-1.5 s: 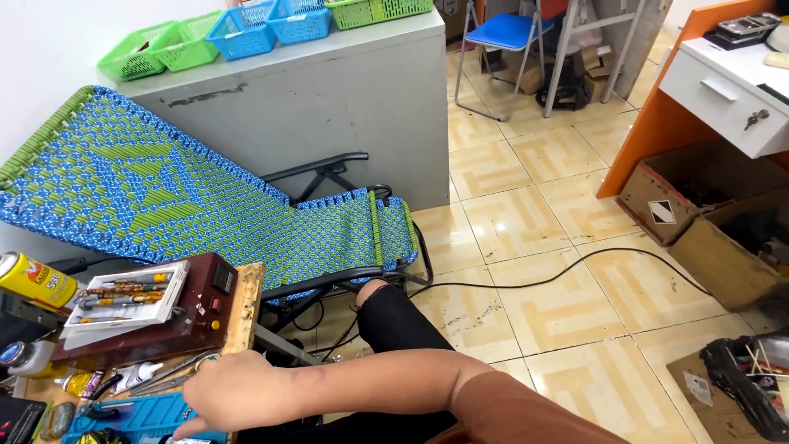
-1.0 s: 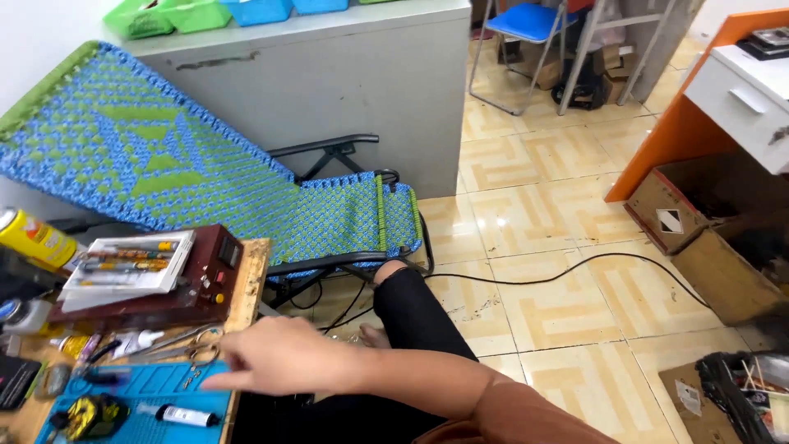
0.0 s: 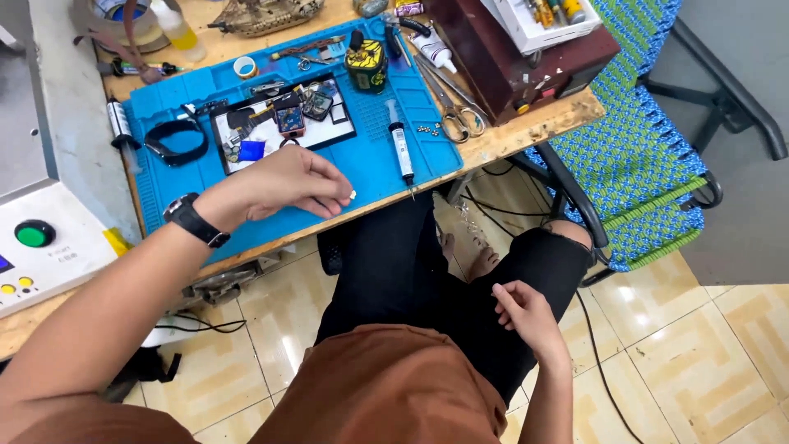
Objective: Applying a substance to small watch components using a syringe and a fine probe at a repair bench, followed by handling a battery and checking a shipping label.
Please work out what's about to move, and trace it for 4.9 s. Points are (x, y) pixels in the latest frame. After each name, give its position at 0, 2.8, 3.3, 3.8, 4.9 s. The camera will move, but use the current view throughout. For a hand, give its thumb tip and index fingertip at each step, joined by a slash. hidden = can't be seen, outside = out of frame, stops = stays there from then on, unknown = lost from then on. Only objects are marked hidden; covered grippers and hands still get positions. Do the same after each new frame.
right hand: (497, 285)/(494, 295) (754, 409)/(749, 413) unknown

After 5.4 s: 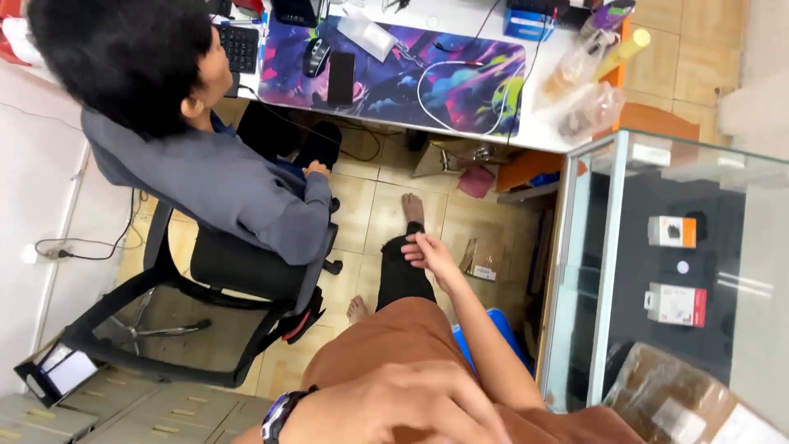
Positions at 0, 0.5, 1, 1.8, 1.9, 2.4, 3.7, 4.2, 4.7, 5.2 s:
left hand: (451, 404)/(488, 416) (413, 120)/(414, 113) (420, 70)/(419, 69) outside outside outside outside outside outside outside
right hand: (420, 233)/(409, 239) outside outside outside outside outside outside outside outside outside

